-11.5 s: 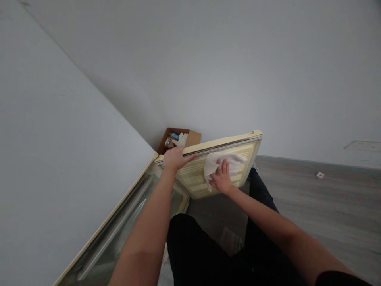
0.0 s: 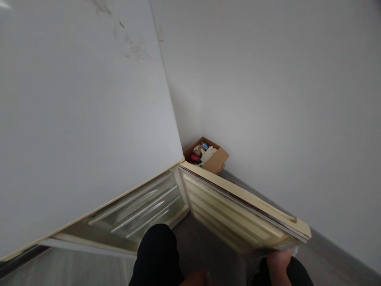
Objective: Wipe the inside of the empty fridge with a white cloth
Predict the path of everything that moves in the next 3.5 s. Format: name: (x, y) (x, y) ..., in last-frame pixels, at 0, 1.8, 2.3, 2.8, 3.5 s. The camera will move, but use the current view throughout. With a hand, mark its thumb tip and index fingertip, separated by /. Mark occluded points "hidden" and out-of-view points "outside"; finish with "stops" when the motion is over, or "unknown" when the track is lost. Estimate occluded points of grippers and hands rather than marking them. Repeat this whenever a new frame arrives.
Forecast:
lower fridge door with cream ribbed lining: (237, 213) (219, 241) (222, 242) (176, 232) (156, 229)
left hand: outside/(210, 274) outside outside outside outside

